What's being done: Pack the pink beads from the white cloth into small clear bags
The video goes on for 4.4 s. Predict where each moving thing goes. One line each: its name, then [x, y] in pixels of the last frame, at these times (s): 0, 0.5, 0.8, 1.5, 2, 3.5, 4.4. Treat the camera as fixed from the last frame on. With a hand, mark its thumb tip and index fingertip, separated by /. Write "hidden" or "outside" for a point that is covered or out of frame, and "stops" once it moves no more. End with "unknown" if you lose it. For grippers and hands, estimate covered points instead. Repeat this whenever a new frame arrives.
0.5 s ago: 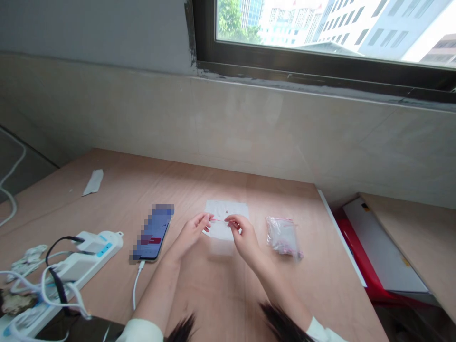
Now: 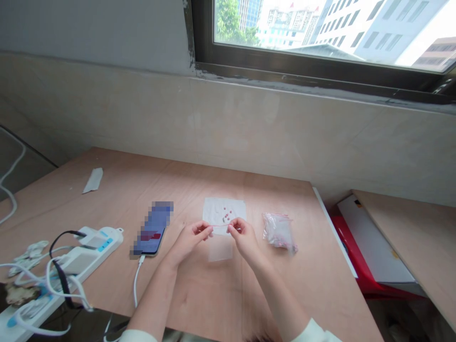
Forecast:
small clear zip bag: [220, 244] [219, 240] [220, 242] [218, 229] [225, 205] [227, 188] [227, 188]
left hand: [214, 228]/[214, 234] [215, 219]/[214, 228] [213, 225]/[213, 234] [211, 214]/[212, 220] [201, 211]/[203, 212] [216, 219]/[218, 221] [211, 211]/[208, 219]
right hand: [229, 225]/[230, 230] [219, 219]/[219, 225] [220, 224]/[220, 230] [223, 212]/[228, 219] [226, 204]/[227, 209] [231, 213]/[227, 213] [224, 219]/[225, 223]

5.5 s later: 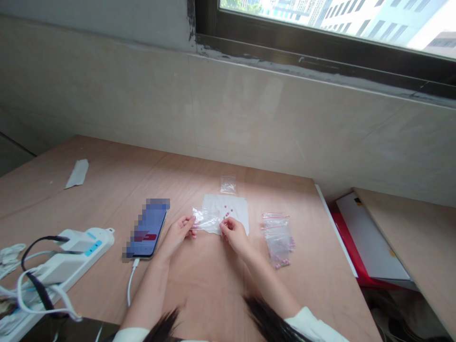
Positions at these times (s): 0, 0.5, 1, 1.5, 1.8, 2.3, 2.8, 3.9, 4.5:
small clear zip bag: [207, 221] [210, 218] [214, 215] [217, 217] [216, 216] [217, 214] [206, 215] [210, 223] [224, 221]
left hand: [198, 218]/[197, 222] [199, 215]/[197, 225] [206, 211]/[198, 223] [211, 212]/[205, 223] [209, 210]/[203, 221] [213, 208]/[206, 218] [197, 216]/[194, 225] [210, 234]/[209, 230] [218, 204]/[218, 208]
right hand: [220, 224]/[222, 228] [223, 224]/[225, 228] [224, 222]/[225, 226] [225, 221]/[227, 224] [226, 220]/[227, 224] [225, 217]/[227, 221] [249, 197]/[251, 197] [225, 212]/[226, 218] [232, 206]/[233, 210]

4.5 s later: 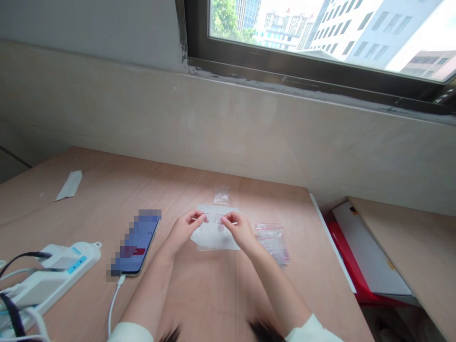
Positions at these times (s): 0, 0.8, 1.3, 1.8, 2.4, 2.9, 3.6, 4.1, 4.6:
small clear zip bag: [213, 234] [209, 242] [214, 239] [209, 226] [219, 194] stops
small clear zip bag: hidden hidden hidden hidden hidden hidden [274, 258] [232, 246] [223, 246]
left hand: [207, 216]/[208, 220] [207, 222]/[207, 228] [205, 221]/[207, 227] [198, 213]/[199, 216] [193, 230]/[195, 234] [193, 233]/[196, 231] [191, 244]/[196, 239] [210, 233]/[216, 225] [216, 252]/[221, 252]
right hand: [222, 218]/[223, 222] [212, 223]/[214, 226] [215, 218]/[216, 226] [213, 223]/[218, 229] [225, 191]/[225, 191] [266, 240]/[272, 236] [277, 261]/[275, 259] [236, 245]/[231, 246] [227, 238]/[223, 239]

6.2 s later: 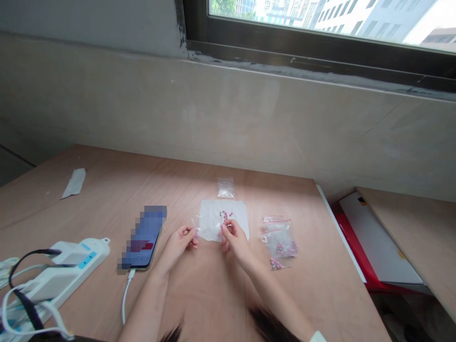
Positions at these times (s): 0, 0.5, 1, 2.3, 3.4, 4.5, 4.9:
small clear zip bag: [209, 226] [206, 227] [211, 221] [219, 237] [220, 242] [224, 187] [225, 188]
left hand: [200, 228]/[199, 233] [196, 229]/[194, 234] [205, 222]/[200, 226] [211, 225]/[211, 230] [212, 226]/[212, 233] [200, 231]/[204, 231] [200, 233]/[204, 231]

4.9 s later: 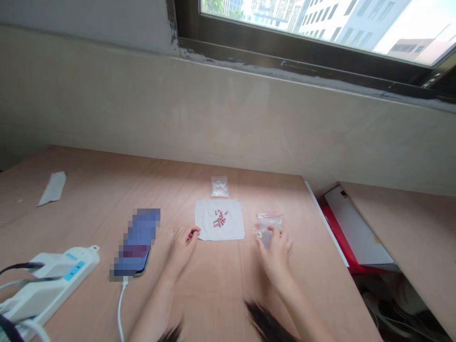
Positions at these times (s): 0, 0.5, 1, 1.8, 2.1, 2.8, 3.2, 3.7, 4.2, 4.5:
small clear zip bag: hidden [275, 236] [231, 243] [221, 241] [216, 243] [201, 234] [197, 230] [202, 223] [207, 218] [209, 218]
left hand: [196, 233]/[200, 231] [197, 233]/[200, 231] [217, 233]/[222, 230] [216, 235]/[212, 242] [213, 232]/[207, 240] [189, 234]/[189, 238] [186, 232]/[182, 241] [190, 226]/[187, 224] [199, 217]/[196, 217] [204, 218]/[201, 218]
right hand: [262, 235]/[266, 229] [279, 239]/[274, 237] [234, 234]/[231, 237] [219, 233]/[219, 238] [221, 233]/[220, 234] [217, 231]/[219, 231] [215, 230]/[215, 235] [214, 229]/[215, 233] [214, 227]/[217, 229] [216, 227]/[219, 229]

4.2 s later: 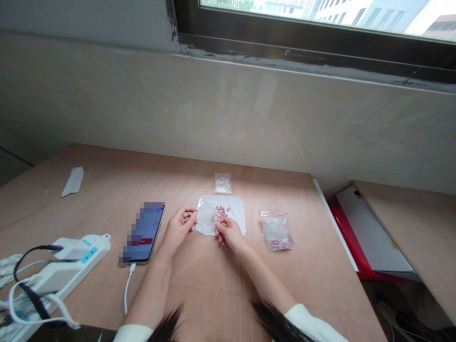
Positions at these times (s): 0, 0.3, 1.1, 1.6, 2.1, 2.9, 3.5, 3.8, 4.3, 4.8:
small clear zip bag: [207, 214] [210, 214] [208, 214] [217, 234] [213, 239] [212, 244] [218, 249] [214, 242] [222, 181] [221, 182]
left hand: [199, 212]/[197, 212] [204, 213]/[201, 213] [200, 212]/[199, 211] [194, 225]/[197, 224] [206, 220]/[208, 224] [211, 223]/[213, 230] [209, 228]/[210, 236] [205, 222]/[207, 229] [196, 226]/[199, 225] [197, 227]/[199, 225]
right hand: [215, 222]/[218, 225] [216, 222]/[219, 224] [216, 222]/[219, 223] [232, 215]/[230, 218] [225, 218]/[225, 225] [216, 221]/[218, 226] [221, 224]/[225, 232] [219, 224]/[222, 229] [225, 181]/[229, 184] [258, 212]/[262, 206]

